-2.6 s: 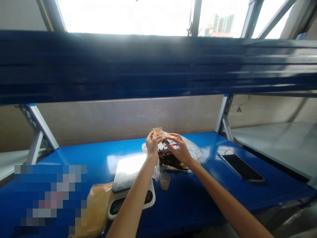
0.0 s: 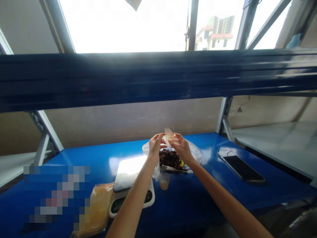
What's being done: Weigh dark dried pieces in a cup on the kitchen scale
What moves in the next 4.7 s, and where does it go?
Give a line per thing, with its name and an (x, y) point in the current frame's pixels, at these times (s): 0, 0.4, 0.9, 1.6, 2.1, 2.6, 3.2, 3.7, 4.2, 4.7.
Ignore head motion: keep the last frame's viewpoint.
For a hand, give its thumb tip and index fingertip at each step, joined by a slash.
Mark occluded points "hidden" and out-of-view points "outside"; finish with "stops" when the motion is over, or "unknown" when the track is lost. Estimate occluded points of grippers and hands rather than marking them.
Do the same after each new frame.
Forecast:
small translucent amber zip pouch: (169, 136) (165, 138) (169, 139) (167, 142) (172, 137) (167, 140) (169, 140) (169, 139) (170, 141) (170, 143)
left hand: (164, 135)/(165, 135) (167, 133)/(165, 137) (165, 132)/(164, 137) (162, 136)/(156, 132) (169, 134)/(169, 138) (163, 133)/(165, 137) (165, 133)/(166, 137) (164, 134)/(165, 138) (167, 135)/(168, 137) (167, 135)/(168, 137)
right hand: (169, 140)/(171, 135) (168, 140)/(167, 138) (174, 136)/(173, 137) (169, 146)/(168, 139) (169, 139)/(169, 141) (171, 136)/(169, 137) (174, 135)/(171, 136) (173, 135)/(172, 137) (175, 134)/(175, 136) (172, 136)/(170, 137)

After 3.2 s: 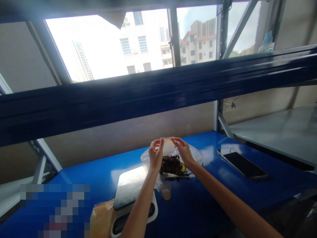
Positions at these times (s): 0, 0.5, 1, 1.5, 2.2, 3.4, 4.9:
small translucent amber zip pouch: (168, 145) (167, 145) (169, 146) (169, 148) (168, 148) (168, 146) (177, 146)
left hand: (163, 139)/(165, 142) (162, 140)/(163, 143) (165, 140)/(166, 142) (165, 141)/(166, 142) (166, 140)/(166, 141) (165, 140)/(166, 142) (175, 138)/(175, 142)
right hand: (172, 139)/(170, 141) (172, 140)/(171, 141) (173, 138)/(173, 140) (170, 141)/(169, 142) (169, 141)/(167, 143) (172, 140)/(172, 141) (175, 142)/(176, 142)

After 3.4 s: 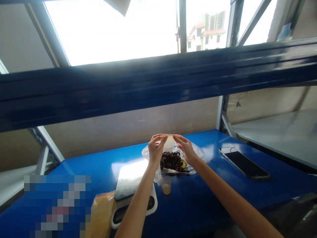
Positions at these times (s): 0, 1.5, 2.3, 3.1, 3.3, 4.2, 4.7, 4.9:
small translucent amber zip pouch: (169, 142) (178, 143) (172, 147) (157, 203) (150, 212) (118, 211) (119, 214) (117, 215)
left hand: (167, 136)/(167, 138) (176, 135)/(176, 138) (172, 138)/(173, 140) (151, 196)/(158, 196) (142, 206)/(149, 204) (112, 196)/(109, 194) (115, 195)/(114, 193) (113, 195)/(112, 196)
right hand: (173, 137)/(173, 138) (177, 139)/(177, 139) (171, 142)/(171, 142) (160, 191)/(169, 196) (153, 204)/(160, 210) (151, 194)/(147, 183) (196, 167)/(197, 160) (194, 168)/(195, 163)

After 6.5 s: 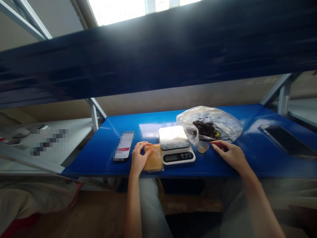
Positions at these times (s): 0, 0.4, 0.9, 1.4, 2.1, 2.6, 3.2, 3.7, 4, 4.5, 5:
small translucent plastic cup: (203, 147) (203, 147) (203, 147) (203, 147) (203, 147) (203, 147) hidden hidden hidden (200, 145) (187, 133)
left hand: (151, 148)/(151, 146) (154, 149)/(153, 143) (156, 151)/(153, 145) (154, 150)/(151, 142) (149, 147)/(150, 145) (149, 147)/(150, 144) (146, 146)/(147, 144) (144, 146)/(146, 145) (145, 146)/(147, 143) (148, 144)/(148, 138) (151, 143)/(152, 138)
right hand: (213, 146)/(212, 144) (212, 146)/(211, 144) (212, 146)/(211, 144) (212, 146)/(210, 144) (212, 146)/(209, 145) (212, 143)/(212, 142) (180, 162)/(179, 154) (177, 162)/(177, 156) (178, 161)/(178, 155) (198, 149)/(196, 141) (187, 135)/(187, 129)

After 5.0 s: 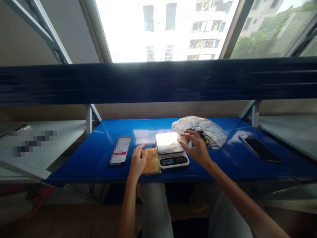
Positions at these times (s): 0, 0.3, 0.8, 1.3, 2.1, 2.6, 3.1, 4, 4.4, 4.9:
small translucent plastic cup: (182, 139) (172, 139) (168, 142) stops
left hand: (146, 149)/(147, 144) (148, 149)/(150, 144) (144, 151)/(148, 148) (136, 152)/(138, 150) (131, 152)/(132, 150) (131, 151)/(133, 149) (132, 151)/(135, 149) (131, 151)/(134, 149) (136, 149)/(138, 145) (151, 143)/(147, 135)
right hand: (181, 142)/(180, 136) (172, 139)/(173, 138) (168, 145)/(170, 134) (193, 136)/(193, 131) (191, 134)/(190, 132) (191, 136)/(190, 134) (193, 135)/(193, 133) (192, 134)/(192, 133) (190, 136)/(189, 130) (189, 136)/(185, 134)

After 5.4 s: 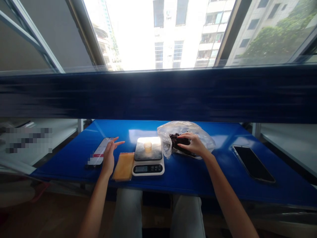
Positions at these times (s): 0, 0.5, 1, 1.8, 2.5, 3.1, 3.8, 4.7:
pinch of dark dried pieces: hidden hidden (188, 133) (155, 141) (153, 146) stops
left hand: (114, 142)/(121, 139) (118, 148)/(123, 148) (123, 147)/(128, 147) (123, 147)/(128, 148) (120, 147)/(125, 148) stops
right hand: (179, 144)/(177, 138) (185, 140)/(182, 137) (189, 134)/(189, 132) (157, 142)/(155, 138) (187, 128)/(189, 132) (186, 136)/(189, 138) (185, 131)/(186, 135) (184, 135)/(185, 133)

